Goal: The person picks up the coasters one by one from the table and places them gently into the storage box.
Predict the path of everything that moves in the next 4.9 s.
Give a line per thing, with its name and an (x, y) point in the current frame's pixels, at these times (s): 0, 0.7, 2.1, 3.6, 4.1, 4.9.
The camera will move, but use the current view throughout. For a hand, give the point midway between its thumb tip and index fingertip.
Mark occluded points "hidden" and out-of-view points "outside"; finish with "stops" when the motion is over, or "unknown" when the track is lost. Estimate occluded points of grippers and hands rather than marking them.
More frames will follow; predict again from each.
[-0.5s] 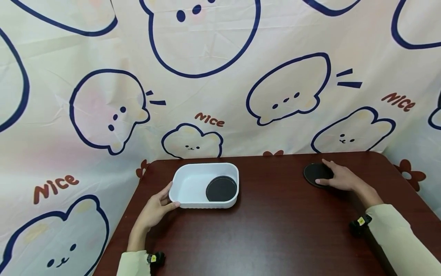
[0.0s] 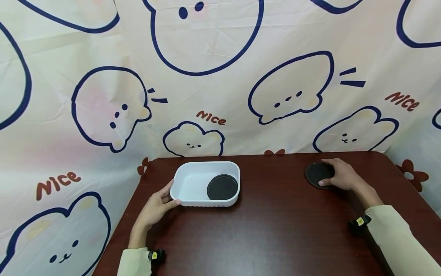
round black coaster: (320, 175) (322, 178) (316, 180) (313, 175) (312, 175) (297, 173)
right hand: (316, 171) (325, 173) (325, 177) (321, 173) (319, 173) (305, 170)

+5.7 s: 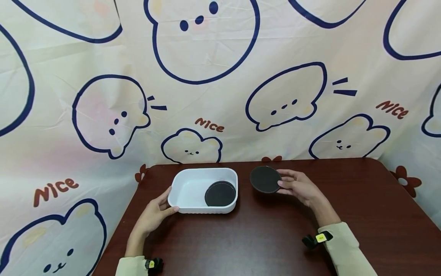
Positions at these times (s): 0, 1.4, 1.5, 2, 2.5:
round black coaster: (266, 179) (230, 182) (228, 182) (222, 184) hidden
right hand: (273, 176) (237, 177) (235, 178) (230, 178) unknown

